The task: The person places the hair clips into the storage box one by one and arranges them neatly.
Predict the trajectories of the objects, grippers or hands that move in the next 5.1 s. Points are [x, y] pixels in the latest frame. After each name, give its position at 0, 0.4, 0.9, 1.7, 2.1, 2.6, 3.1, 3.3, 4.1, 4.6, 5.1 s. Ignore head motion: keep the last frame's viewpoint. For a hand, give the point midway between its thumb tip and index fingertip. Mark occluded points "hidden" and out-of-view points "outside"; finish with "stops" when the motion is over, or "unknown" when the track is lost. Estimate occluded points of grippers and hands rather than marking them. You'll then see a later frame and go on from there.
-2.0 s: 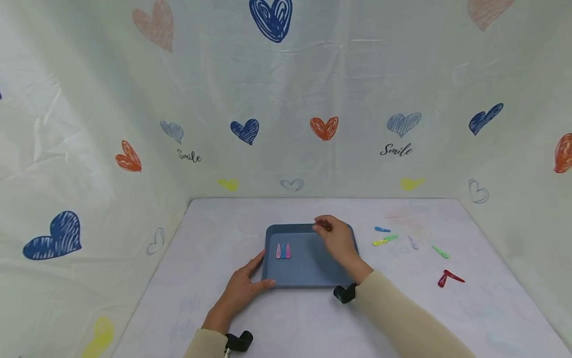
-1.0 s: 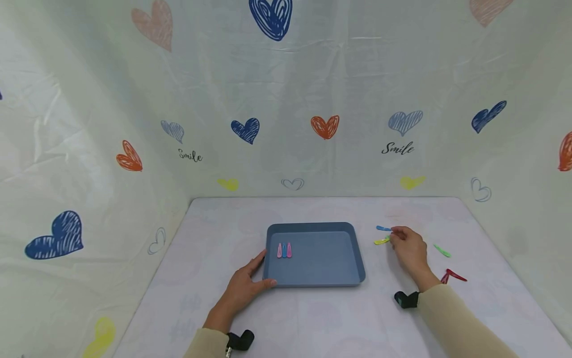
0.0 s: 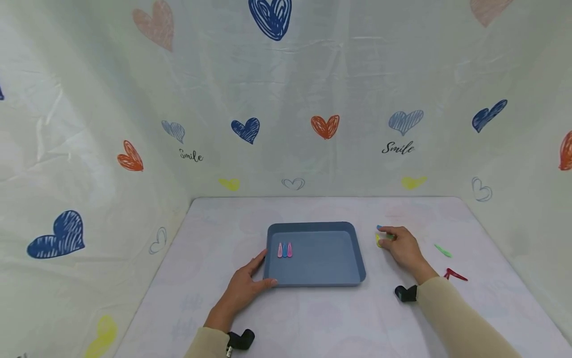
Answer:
yellow hair clip: [379, 241] [378, 238] [377, 238] [375, 233] [362, 227] [345, 223] [326, 225] [318, 228] [297, 243] [295, 247] [294, 249]
right hand: [379, 237] [378, 239] [377, 240] [376, 228] [363, 222] [344, 220] [326, 222] [317, 225] [295, 239] [291, 243] [291, 247]

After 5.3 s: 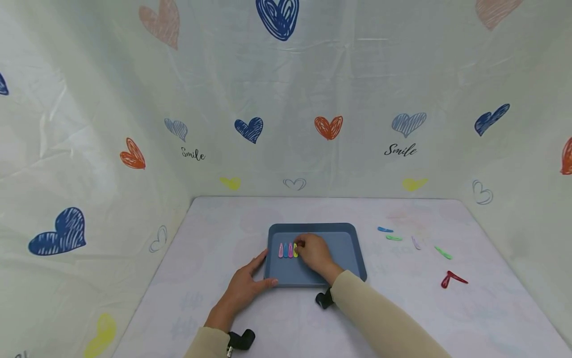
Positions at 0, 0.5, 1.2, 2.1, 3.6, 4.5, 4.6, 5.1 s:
right hand: [293, 248] [292, 247] [294, 240] [362, 223] [403, 233] [394, 237] stops

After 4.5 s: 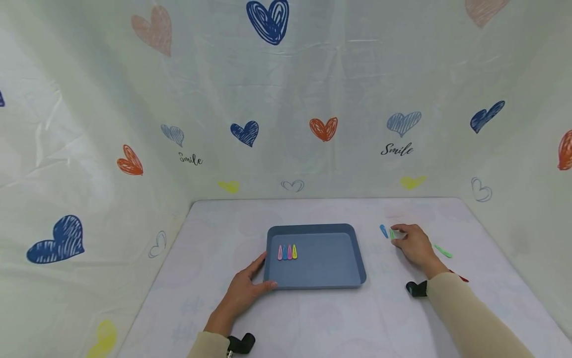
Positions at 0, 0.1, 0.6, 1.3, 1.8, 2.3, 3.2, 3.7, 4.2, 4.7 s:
light green hair clip: [392, 234] [392, 234] [393, 234] [392, 232] [380, 228] [363, 222] [330, 224] [315, 232] [303, 241] [301, 247]
right hand: [393, 237] [393, 237] [394, 236] [394, 228] [381, 223] [364, 217] [329, 220] [313, 229] [301, 237] [297, 243]

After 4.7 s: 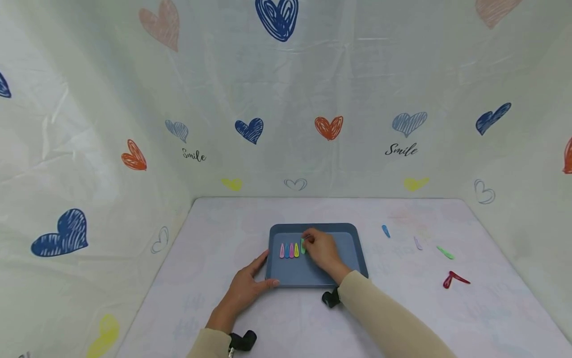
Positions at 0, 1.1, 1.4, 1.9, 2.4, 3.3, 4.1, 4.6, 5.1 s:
right hand: [300, 242] [298, 248] [298, 247] [299, 244] [301, 241] [347, 213] [389, 218] [386, 218] [393, 226]

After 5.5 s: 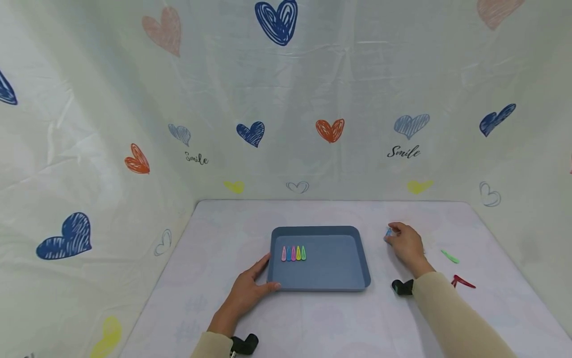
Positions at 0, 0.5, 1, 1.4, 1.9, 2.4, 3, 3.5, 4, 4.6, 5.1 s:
blue hair clip: [388, 234] [388, 232] [387, 234] [384, 228] [373, 223] [358, 221] [339, 230] [325, 235] [313, 245] [309, 251] [308, 253]
right hand: [389, 233] [387, 234] [390, 230] [387, 224] [375, 219] [358, 218] [338, 226] [324, 232] [312, 242] [307, 247] [305, 250]

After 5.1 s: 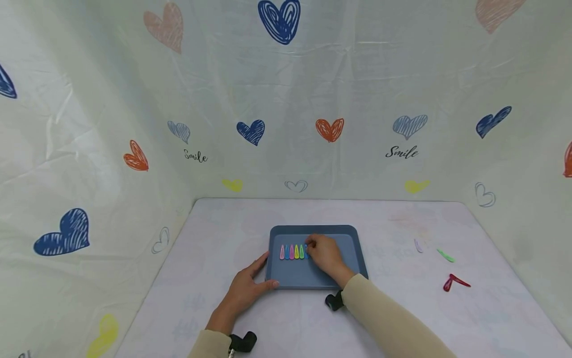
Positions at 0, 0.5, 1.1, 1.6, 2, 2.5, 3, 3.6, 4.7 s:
right hand: [304, 248] [304, 249] [304, 247] [304, 244] [312, 236] [341, 224] [386, 224] [426, 236] [419, 244]

